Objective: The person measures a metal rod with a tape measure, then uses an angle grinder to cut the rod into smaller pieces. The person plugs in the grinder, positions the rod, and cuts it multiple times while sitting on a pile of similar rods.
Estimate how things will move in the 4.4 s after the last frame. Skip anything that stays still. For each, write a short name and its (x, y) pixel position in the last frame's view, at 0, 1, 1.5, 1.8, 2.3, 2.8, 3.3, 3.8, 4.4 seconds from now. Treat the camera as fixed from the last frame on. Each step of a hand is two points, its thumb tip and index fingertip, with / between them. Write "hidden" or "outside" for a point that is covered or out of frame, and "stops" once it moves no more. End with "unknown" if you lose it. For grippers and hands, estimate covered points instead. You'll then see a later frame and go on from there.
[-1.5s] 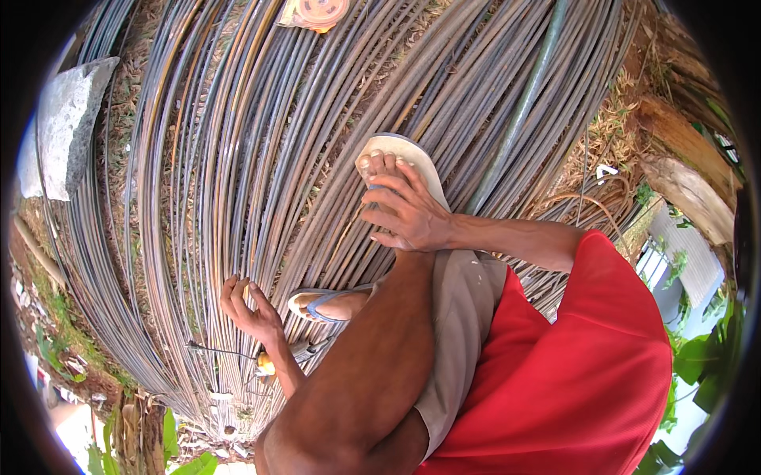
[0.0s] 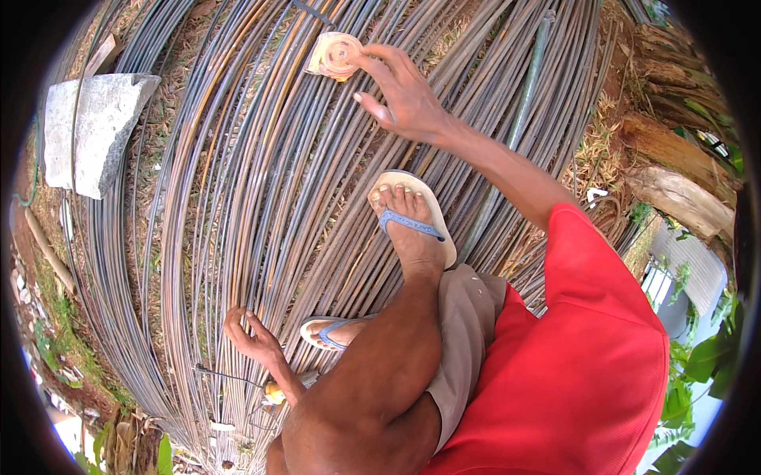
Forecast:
tape measure with yellow blade: (337, 56) (337, 56) (337, 56) (337, 56) (337, 56) (337, 56) (326, 68) (252, 272) (281, 259)
left hand: (244, 312)/(242, 310) (246, 302)/(242, 300) (244, 302)/(241, 299) (243, 302)/(240, 300) (246, 301)/(243, 298) (253, 309)/(248, 307) (258, 296)/(246, 294) (266, 269)/(243, 237) (307, 261)/(290, 238)
right hand: (362, 98)/(355, 60) (422, 220)/(409, 192) (427, 204)/(419, 178) (424, 205)/(413, 183) (411, 210)/(394, 192) (399, 155)/(393, 122) (335, 82)/(317, 55) (263, 251)/(252, 238) (288, 248)/(278, 235)

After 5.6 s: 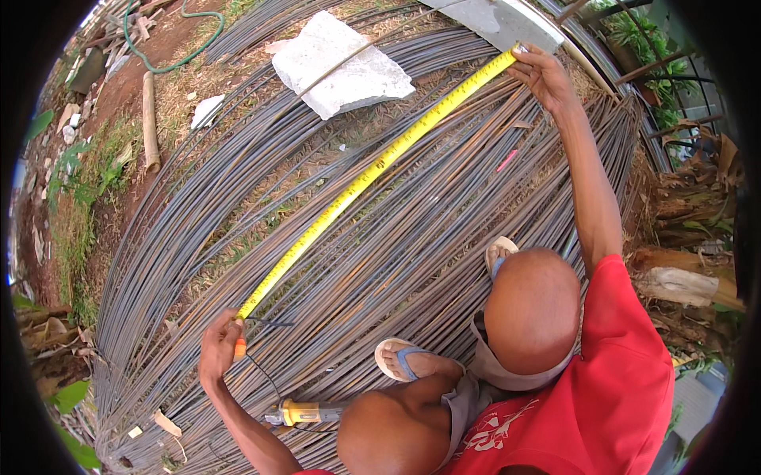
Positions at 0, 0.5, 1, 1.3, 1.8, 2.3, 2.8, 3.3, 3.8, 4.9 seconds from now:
tape measure with yellow blade: (235, 338) (168, 335) (182, 263) (189, 248) (183, 259) (266, 193) (283, 160) (285, 155) (285, 157) (281, 151)
left hand: (239, 324)/(240, 319) (186, 319)/(190, 326) (186, 245)/(188, 256) (199, 235)/(200, 246) (199, 248)/(200, 263) (275, 181)/(270, 194) (289, 149)/(283, 161) (289, 144)/(285, 158) (290, 146)/(286, 161) (287, 140)/(282, 155)
right hand: (519, 54)/(514, 47) (493, 16)/(490, 6) (353, 189)/(342, 179) (350, 179)/(359, 182) (363, 188)/(357, 184) (407, 157)/(404, 157) (424, 88)/(423, 92) (399, 70)/(384, 72) (361, 55)/(349, 58) (355, 48)/(341, 51)

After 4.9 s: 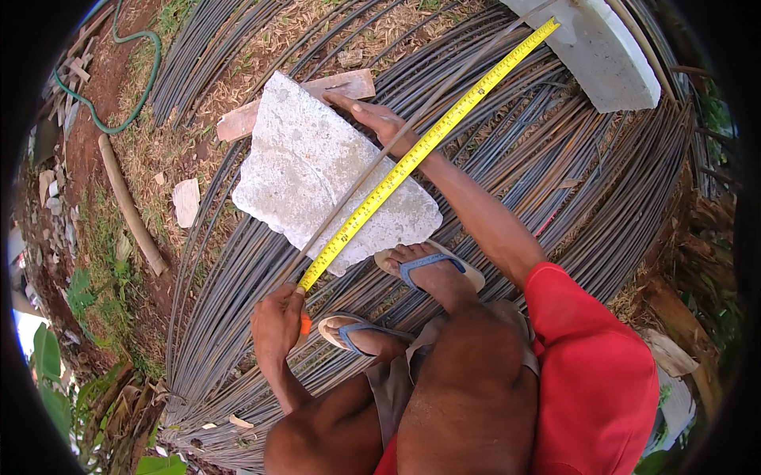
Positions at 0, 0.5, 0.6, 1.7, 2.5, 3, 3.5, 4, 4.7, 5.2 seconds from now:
right hand: (350, 107)/(328, 95) (339, 111)/(318, 99) (341, 109)/(316, 98) (348, 103)/(321, 91) (337, 114)/(311, 106) (339, 113)/(312, 105) (343, 111)/(316, 102) (350, 108)/(326, 97) (333, 118)/(310, 107) (339, 115)/(313, 106)

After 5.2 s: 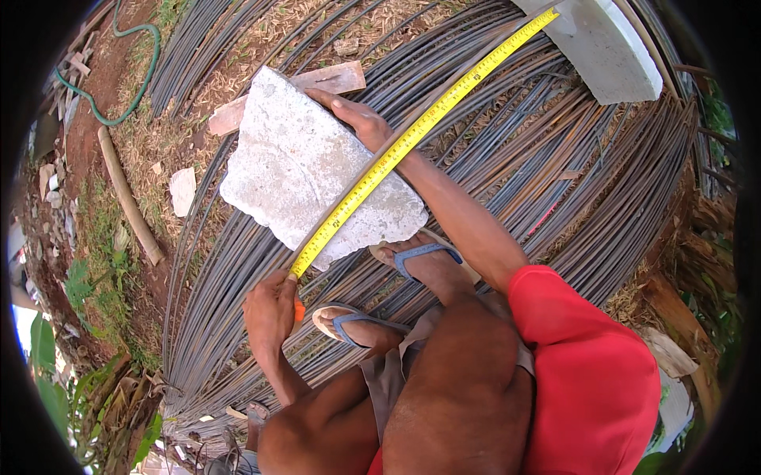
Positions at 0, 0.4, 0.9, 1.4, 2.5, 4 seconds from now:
tape measure with yellow blade: (295, 305) (297, 304) (301, 304) (297, 303) (293, 305) (343, 307)
left hand: (290, 277)/(289, 284) (292, 276)/(289, 286) (297, 282)/(294, 284) (292, 275)/(290, 288) (289, 276)/(289, 289) (354, 315)/(335, 277)
right hand: (331, 102)/(306, 94) (352, 94)/(334, 87) (352, 97)/(332, 95) (340, 105)/(323, 105) (335, 101)/(319, 101) (436, 156)/(429, 154)

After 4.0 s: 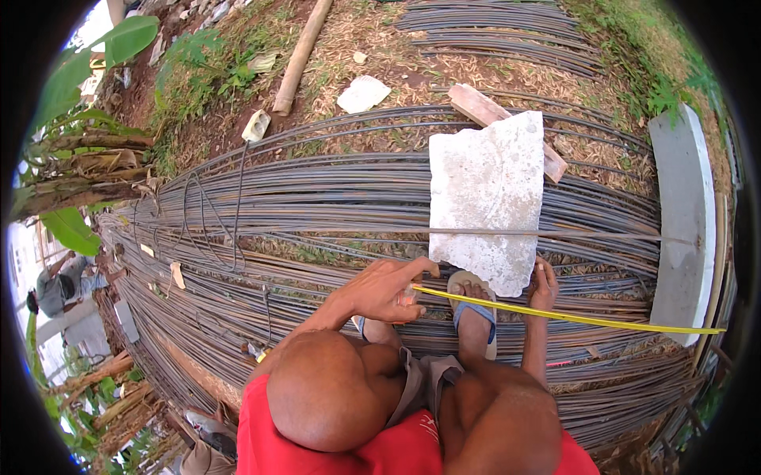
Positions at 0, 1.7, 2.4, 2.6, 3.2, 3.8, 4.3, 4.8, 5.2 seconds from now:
tape measure with yellow blade: (405, 296) (370, 79) (343, 93) stops
yellow and black angle grinder: (259, 354) (259, 354) (259, 354) (268, 358) (232, 361) (336, 194) (681, 288) (638, 371) (593, 341)
left hand: (415, 309)/(431, 271) (359, 59)/(356, 66) (278, 297)/(271, 299) (282, 354)/(265, 365) (250, 363)/(245, 361) (326, 239)/(319, 200) (289, 290)/(272, 289) (248, 272)/(238, 273) (224, 250)/(217, 252)
right hand: (540, 262)/(534, 256) (529, 297)/(528, 296) (479, 338)/(481, 336) (476, 333)/(478, 330) (419, 339)/(411, 329) (365, 243)/(378, 175) (638, 348)/(672, 234) (628, 376)/(646, 343) (585, 333)/(590, 330)

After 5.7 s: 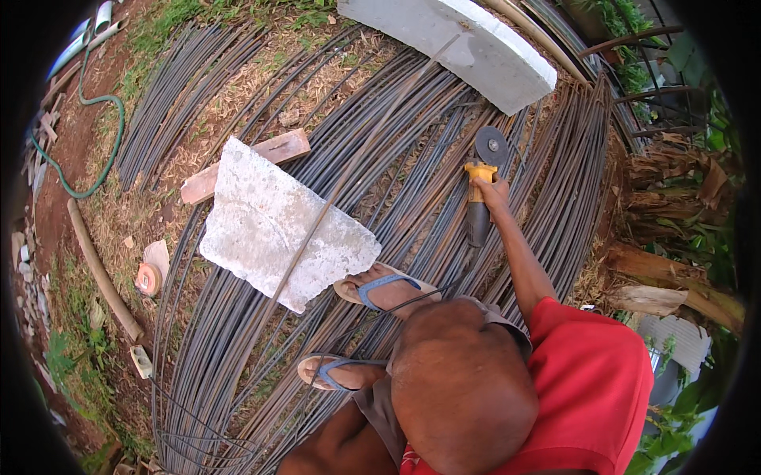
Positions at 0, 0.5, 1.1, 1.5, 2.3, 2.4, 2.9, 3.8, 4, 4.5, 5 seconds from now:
yellow and black angle grinder: (480, 180) (491, 162) hidden hidden (462, 199) stops
black power plug with cord: hidden (190, 420) (180, 325) (229, 360) (219, 386) (212, 388) (220, 382) stops
white two-socket power strip: (141, 361) (141, 361) (141, 361) (146, 352) (175, 393) (197, 389) (226, 380) (228, 385) (230, 382) (236, 378) (237, 380)
left hand: outside (199, 425)/(198, 418) (209, 310)/(190, 307) (132, 346)/(125, 367) (178, 408)/(168, 401) (201, 406)/(187, 400) (233, 395)/(216, 390) (220, 403)/(212, 379) (224, 400)/(216, 380) (236, 388)/(226, 381) (230, 393)/(220, 377)
right hand: (472, 181)/(478, 177) (485, 170)/(491, 165) (221, 320)/(212, 320) (249, 350)/(265, 344) (231, 386)/(229, 368) (227, 392)/(225, 374) (237, 389)/(228, 371) (232, 382)/(231, 363) (234, 379)/(234, 360) (240, 374)/(239, 356) (234, 376)/(235, 359)

